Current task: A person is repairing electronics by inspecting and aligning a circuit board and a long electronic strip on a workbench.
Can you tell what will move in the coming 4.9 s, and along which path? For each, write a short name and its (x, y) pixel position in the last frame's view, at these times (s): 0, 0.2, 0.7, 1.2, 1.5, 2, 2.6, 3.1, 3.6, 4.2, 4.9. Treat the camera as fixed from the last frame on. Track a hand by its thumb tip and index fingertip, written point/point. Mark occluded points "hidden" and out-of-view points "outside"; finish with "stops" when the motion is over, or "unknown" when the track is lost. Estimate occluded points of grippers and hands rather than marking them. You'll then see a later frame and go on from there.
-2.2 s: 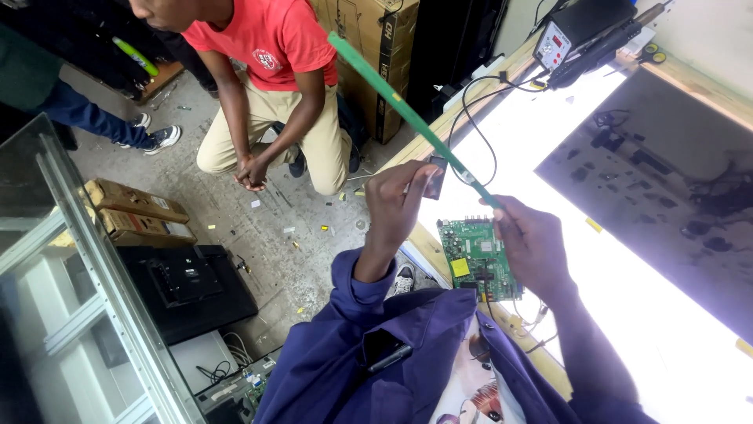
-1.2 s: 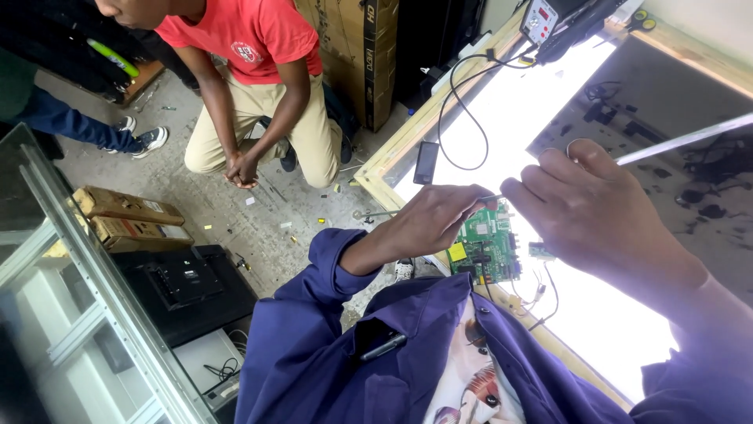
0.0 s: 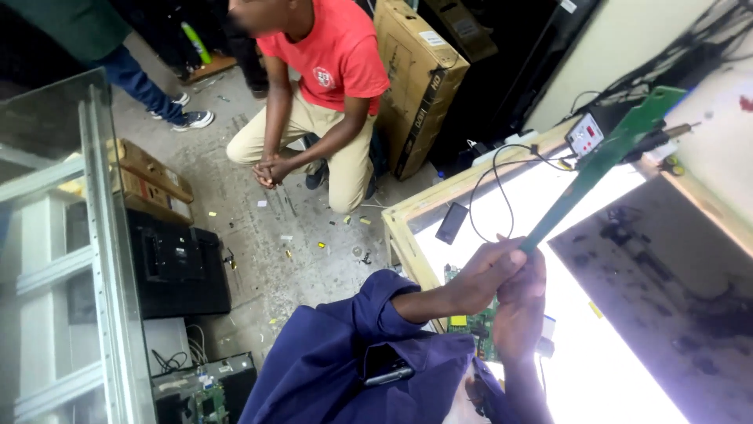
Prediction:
long green circuit board strip: (535, 239) (515, 251) (471, 240) (471, 241) (474, 247) (473, 240) (456, 236) (452, 232) (425, 218) (414, 229) (416, 229)
left hand: (521, 254)/(536, 274) (495, 242)/(539, 241) (456, 215)/(476, 235) (460, 181)/(477, 218) (461, 177)/(477, 216) (455, 173)/(474, 210) (437, 173)/(454, 209) (431, 168)/(450, 203) (389, 147)/(412, 182) (378, 161)/(401, 192) (382, 164)/(405, 197)
right hand: (529, 270)/(520, 238) (523, 294)/(501, 265) (485, 271)/(476, 305) (476, 283)/(464, 284) (489, 286)/(460, 274) (473, 279)/(458, 272) (468, 273)/(447, 272) (460, 263)/(441, 260) (441, 285)/(426, 250) (426, 261)/(413, 263) (429, 262)/(413, 263)

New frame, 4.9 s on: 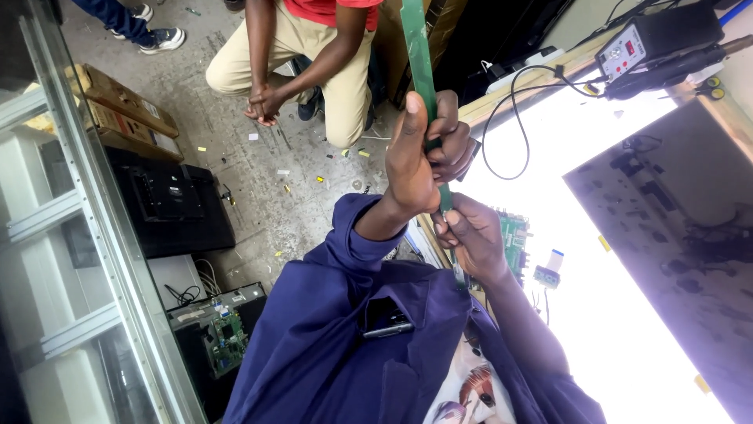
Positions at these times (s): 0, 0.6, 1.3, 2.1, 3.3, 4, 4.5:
long green circuit board strip: (441, 177) (439, 179) (436, 180) (436, 179) (443, 172) (447, 161) (427, 153)
left hand: (406, 98)/(433, 140) (412, 96)/(436, 143) (407, 93)/(430, 141) (406, 93)/(429, 140) (413, 84)/(436, 132) (420, 69)/(441, 117) (400, 72)/(420, 114)
right hand: (451, 211)/(432, 212) (447, 208)/(429, 212) (449, 208)/(428, 209) (442, 210)/(425, 208) (459, 204)/(434, 202) (456, 208)/(438, 179) (463, 186)/(456, 195)

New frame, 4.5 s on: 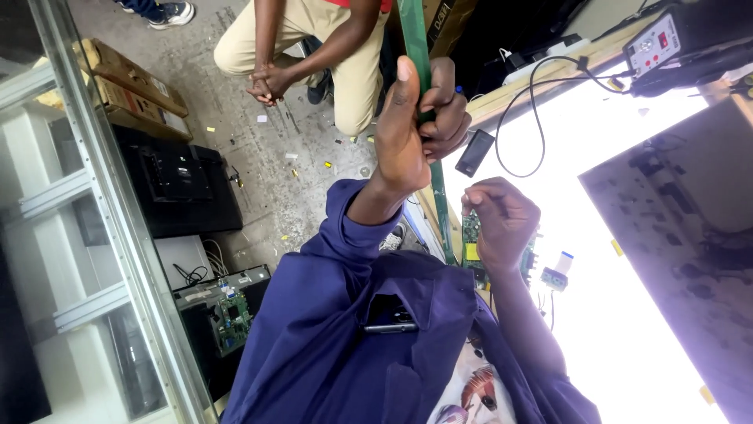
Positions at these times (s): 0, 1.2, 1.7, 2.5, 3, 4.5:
long green circuit board strip: (433, 159) (387, 157) (375, 171) (358, 170) (368, 154) (370, 140)
left hand: (407, 71)/(428, 115) (381, 158)/(390, 183) (371, 178)/(390, 186) (390, 171)/(394, 160) (411, 159)/(410, 144) (388, 142)/(384, 144)
right hand: (471, 188)/(464, 196) (414, 191)/(414, 194) (414, 165)/(403, 190) (411, 161)/(401, 175) (432, 141)/(422, 100) (511, 175)/(480, 138)

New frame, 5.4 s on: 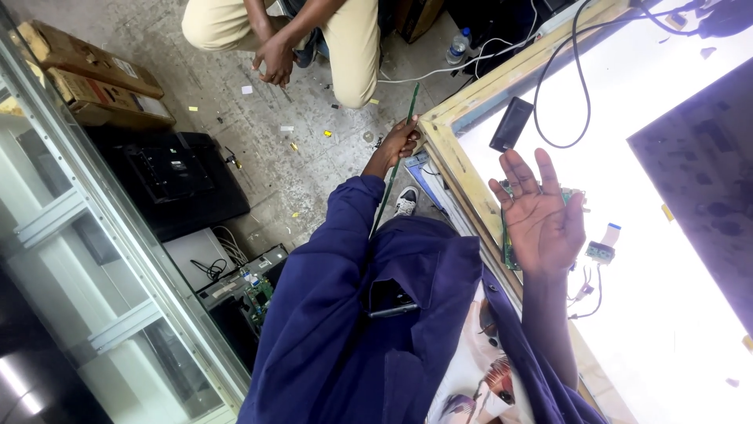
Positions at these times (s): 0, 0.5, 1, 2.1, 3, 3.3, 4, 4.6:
long green circuit board strip: (398, 159) (406, 158) (404, 165) (404, 164) (461, 129) (533, 158) (615, 230) (633, 242)
left hand: (417, 116)/(424, 115) (423, 108)/(429, 123) (417, 116)/(422, 122) (421, 120)/(423, 122) (439, 50)/(476, 79) (570, 112)/(591, 116) (691, 193)/(692, 212) (743, 229)/(723, 236)
right hand: (583, 196)/(541, 153) (583, 200)/(540, 155) (578, 200)/(536, 154) (581, 201)/(537, 155) (444, 184)/(478, 130) (536, 205)/(497, 193) (588, 255)/(547, 254) (596, 263)/(550, 255)

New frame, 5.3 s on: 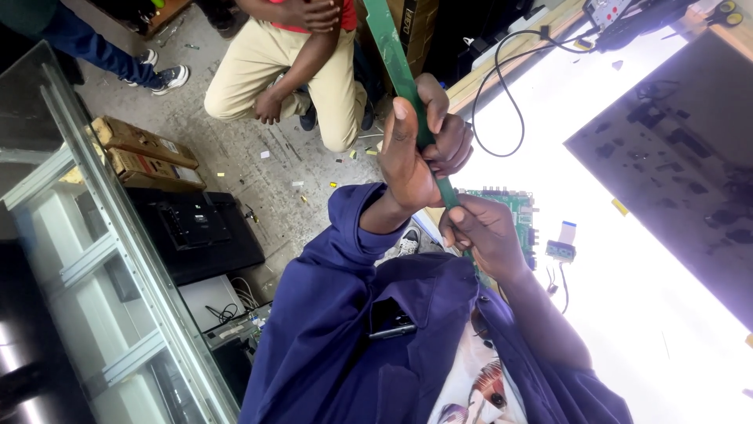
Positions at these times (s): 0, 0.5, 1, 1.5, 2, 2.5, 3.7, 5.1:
long green circuit board strip: (439, 172) (432, 177) (429, 179) (429, 179) (431, 179) (431, 175) (415, 172) (413, 172)
left hand: (402, 109)/(436, 131) (391, 115)/(425, 137) (386, 117)/(421, 139) (386, 117)/(421, 140) (388, 115)/(425, 140) (385, 101)/(419, 127) (365, 112)/(403, 133) (362, 105)/(401, 131)
right hand: (455, 209)/(445, 236) (453, 231)/(431, 203) (453, 223)/(432, 207) (450, 224)/(428, 224) (451, 222)/(426, 208) (458, 231)/(428, 203) (442, 205)/(423, 212) (440, 215)/(418, 206)

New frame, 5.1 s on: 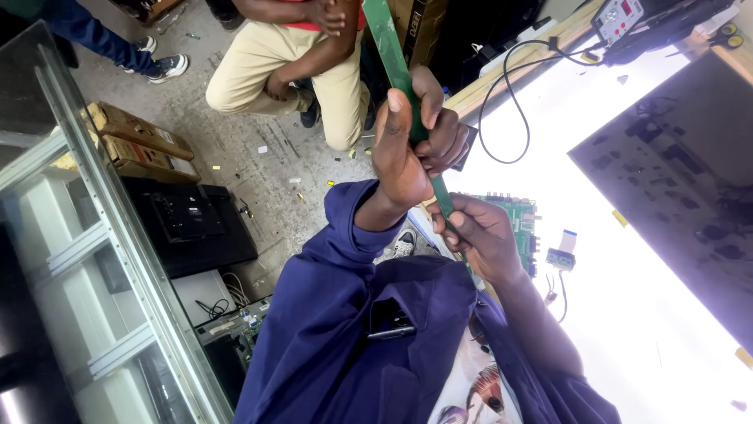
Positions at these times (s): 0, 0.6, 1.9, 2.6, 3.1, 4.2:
long green circuit board strip: (434, 172) (430, 168) (481, 179) (516, 181) (490, 183) (512, 197)
left hand: (396, 101)/(431, 129) (384, 91)/(419, 118) (488, 197)/(483, 210) (482, 189)/(496, 186) (492, 203)/(489, 204) (495, 210)/(498, 200)
right hand: (455, 216)/(432, 207) (468, 197)/(458, 200) (499, 212)/(485, 230) (517, 206)/(499, 219) (500, 217)/(487, 232) (511, 218)/(496, 237)

